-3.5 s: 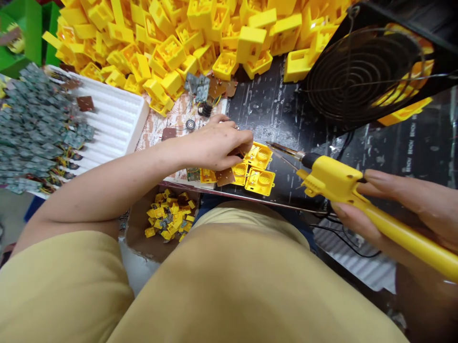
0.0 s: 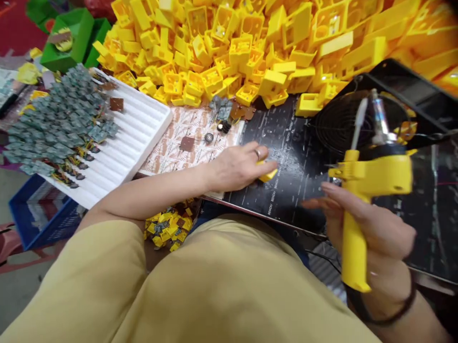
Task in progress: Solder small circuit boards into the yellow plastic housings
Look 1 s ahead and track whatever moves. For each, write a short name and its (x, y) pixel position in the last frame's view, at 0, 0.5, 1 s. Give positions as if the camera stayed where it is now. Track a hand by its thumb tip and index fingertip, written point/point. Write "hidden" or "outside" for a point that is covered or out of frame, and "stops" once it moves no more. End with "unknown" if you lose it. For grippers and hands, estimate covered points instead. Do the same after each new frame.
yellow plastic housing: (268, 172) (239, 173) (245, 180)
yellow plastic housing: hidden (275, 175) (277, 186)
left hand: (256, 168)/(268, 157) (230, 178)/(232, 155) (252, 195)/(238, 162)

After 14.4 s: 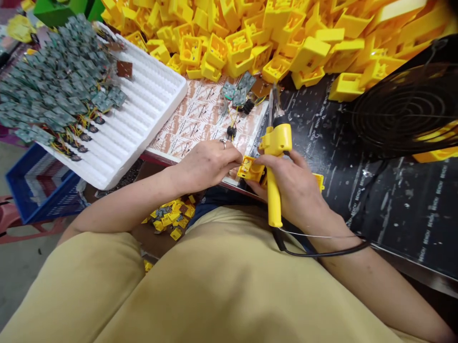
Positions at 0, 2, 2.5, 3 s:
yellow soldering gun: (276, 145) (314, 206) (337, 187) (361, 169)
yellow plastic housing: (250, 170) (261, 164) stops
left hand: (237, 161)/(238, 165) (245, 158)/(246, 162) (244, 159)/(246, 162) (221, 103)/(231, 106)
right hand: (250, 179)/(256, 163) (314, 229)/(315, 228) unknown

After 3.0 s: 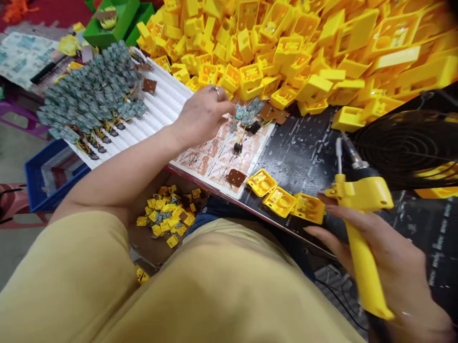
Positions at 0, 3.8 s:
yellow soldering gun: (358, 197) (333, 235)
yellow plastic housing: (280, 201) (273, 187)
left hand: (231, 121)/(240, 125) (255, 184)/(251, 185)
right hand: (300, 224)/(322, 197) (324, 261)/(336, 254)

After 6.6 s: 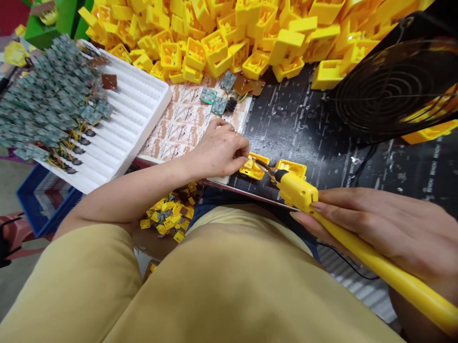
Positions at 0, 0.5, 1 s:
yellow soldering gun: (302, 194) (315, 169) (326, 146)
yellow plastic housing: (291, 171) (291, 171) (283, 165)
left hand: (244, 158)/(241, 161) (244, 158)/(240, 160) (249, 96)/(253, 83)

